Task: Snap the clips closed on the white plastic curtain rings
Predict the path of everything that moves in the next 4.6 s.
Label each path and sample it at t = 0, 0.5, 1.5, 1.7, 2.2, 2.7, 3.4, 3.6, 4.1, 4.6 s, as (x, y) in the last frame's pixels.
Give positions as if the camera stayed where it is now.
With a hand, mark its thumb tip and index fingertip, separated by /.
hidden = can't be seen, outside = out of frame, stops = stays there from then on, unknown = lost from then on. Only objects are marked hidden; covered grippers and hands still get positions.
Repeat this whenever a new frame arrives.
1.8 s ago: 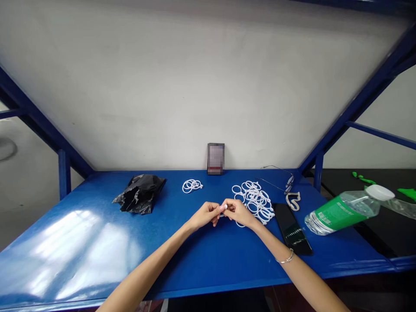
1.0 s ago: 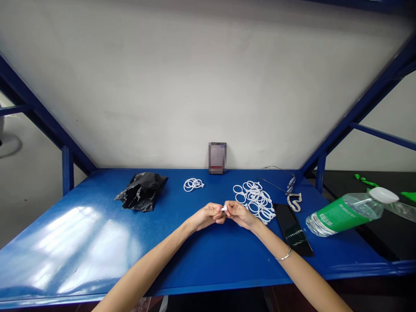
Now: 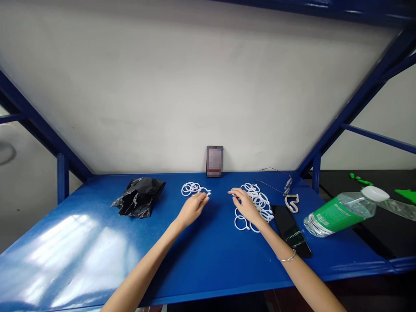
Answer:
white plastic curtain ring: (203, 192) (188, 188) hidden hidden hidden hidden hidden hidden hidden hidden
white plastic curtain ring: hidden (244, 192) (216, 210) (216, 214) (217, 214) (200, 192) (175, 200) stops
white plastic curtain ring: (235, 192) (235, 192) (235, 192) (235, 192) (235, 192) (235, 192) (221, 202) (218, 210) (220, 212) (220, 214)
left hand: (212, 199)/(209, 209) (188, 189)/(187, 192) (220, 209)/(218, 218) (220, 209)/(218, 219) (218, 211)/(212, 219) (205, 194)/(203, 201) (208, 200)/(209, 193) (222, 213)/(220, 213) (221, 209)/(219, 218) (219, 212)/(214, 220)
right hand: (230, 197)/(224, 195) (243, 195)/(243, 197) (218, 210)/(218, 207) (220, 208)/(221, 214) (222, 210)/(224, 217) (235, 196)/(230, 192) (223, 205)/(222, 206) (218, 212)/(218, 214) (221, 207)/(222, 215) (225, 209)/(227, 215)

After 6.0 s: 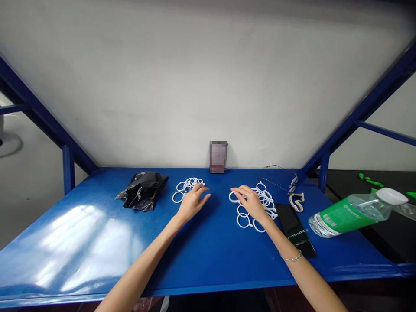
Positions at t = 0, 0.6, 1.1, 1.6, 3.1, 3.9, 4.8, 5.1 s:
white plastic curtain ring: (234, 197) (220, 201) (223, 208) (222, 211) (223, 208) (190, 188) (190, 198) (190, 198)
white plastic curtain ring: hidden hidden hidden hidden hidden (248, 196) (223, 214) (222, 211)
left hand: (210, 194)/(210, 191) (221, 203)/(224, 206) (222, 203)/(222, 215) (222, 206)/(214, 217) (221, 204)/(214, 215) (195, 188)/(195, 187) (225, 207)/(220, 214) (223, 209)/(219, 214)
right hand: (236, 192)/(229, 190) (225, 201)/(223, 204) (223, 206)/(225, 213) (225, 207)/(227, 217) (226, 202)/(224, 211) (244, 196)/(244, 200) (222, 210)/(224, 213) (225, 207)/(227, 213)

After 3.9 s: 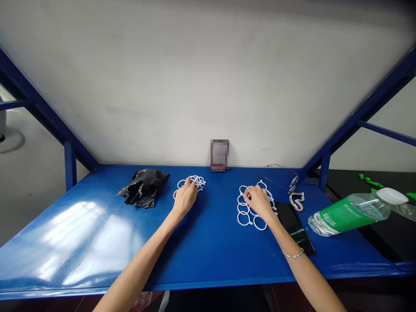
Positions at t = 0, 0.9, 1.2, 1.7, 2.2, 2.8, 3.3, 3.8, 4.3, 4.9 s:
white plastic curtain ring: (191, 185) (192, 195) (192, 195) (192, 195) (192, 195) (192, 195) (192, 195) (192, 195) (192, 195) hidden
white plastic curtain ring: (249, 195) (224, 212) (223, 209) (221, 203) (192, 184) hidden hidden hidden hidden hidden
white plastic curtain ring: (244, 189) (244, 189) (244, 189) (244, 189) (244, 190) (217, 201) (221, 205) (225, 210) (225, 211) (204, 186)
left hand: (196, 186)/(196, 185) (226, 205)/(220, 212) (224, 207)/(220, 212) (223, 201)/(220, 209) (198, 187)/(197, 190) (221, 196)/(220, 203) (225, 204)/(223, 214) (227, 207)/(214, 216) (223, 205)/(213, 216) (206, 191)/(206, 196)
right hand: (245, 194)/(245, 199) (223, 208)/(225, 211) (226, 205)/(228, 211) (226, 200)/(223, 205) (243, 192)/(241, 195) (225, 207)/(217, 208) (223, 203)/(221, 202) (224, 203)/(231, 217) (229, 202)/(235, 215) (248, 188)/(244, 187)

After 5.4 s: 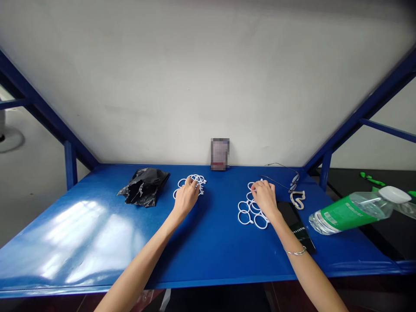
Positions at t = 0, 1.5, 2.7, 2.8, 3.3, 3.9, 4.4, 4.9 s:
white plastic curtain ring: (252, 185) (226, 209) (195, 182) hidden hidden hidden hidden hidden
white plastic curtain ring: (262, 184) (262, 184) (260, 183) (251, 179) (221, 202) (221, 207) stops
left hand: (198, 185)/(197, 185) (228, 209)/(220, 217) (198, 186)/(197, 188) (202, 186)/(202, 188) (222, 200)/(222, 205) (224, 204)/(218, 211) stops
right hand: (253, 186)/(251, 190) (226, 202)/(231, 212) (255, 185)/(252, 188) (249, 183)/(243, 185) (229, 200)/(226, 202) (224, 203)/(226, 209) (226, 206)/(227, 209) (227, 206)/(228, 210)

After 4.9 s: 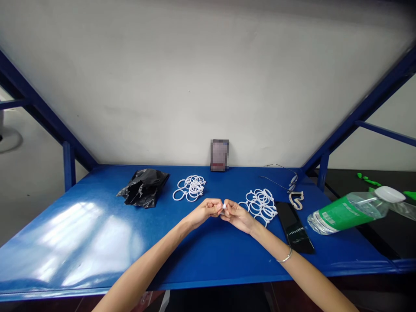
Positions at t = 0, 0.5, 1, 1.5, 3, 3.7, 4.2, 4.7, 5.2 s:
white plastic curtain ring: (223, 208) (222, 207) (208, 191) (188, 182) hidden hidden hidden hidden hidden
white plastic curtain ring: hidden hidden hidden (246, 197) (225, 206) (225, 209) (225, 210) (227, 213) (220, 199)
left hand: (224, 205)/(217, 213) (222, 201)/(216, 210) (215, 195)/(213, 201) (194, 185)/(192, 188) (226, 202)/(224, 212) (225, 203)/(223, 215) (224, 209)/(219, 218) (225, 212)/(221, 222) (220, 197)/(217, 208)
right hand: (227, 206)/(227, 211) (229, 201)/(230, 207) (225, 202)/(218, 197) (242, 197)/(243, 199) (224, 203)/(226, 205) (226, 206)/(227, 212) (227, 206)/(228, 211) (230, 210)/(230, 214) (231, 202)/(223, 196)

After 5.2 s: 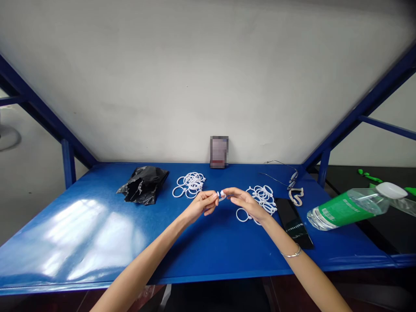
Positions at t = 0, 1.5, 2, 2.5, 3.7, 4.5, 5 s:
white plastic curtain ring: (242, 214) (224, 203) (222, 203) (223, 204) (191, 181) hidden hidden
white plastic curtain ring: hidden (250, 192) (250, 192) (250, 192) (250, 192) (223, 203) (224, 207)
left hand: (219, 194)/(217, 205) (224, 201)/(222, 207) (223, 197)/(218, 209) (223, 200)/(215, 211) (196, 182)/(193, 184) (224, 199)/(221, 205) (224, 204)/(218, 211)
right hand: (230, 198)/(223, 193) (224, 198)/(225, 206) (224, 198)/(224, 205) (227, 199)/(229, 205) (251, 187)/(252, 191) (222, 200)/(224, 200) (226, 202)/(229, 210)

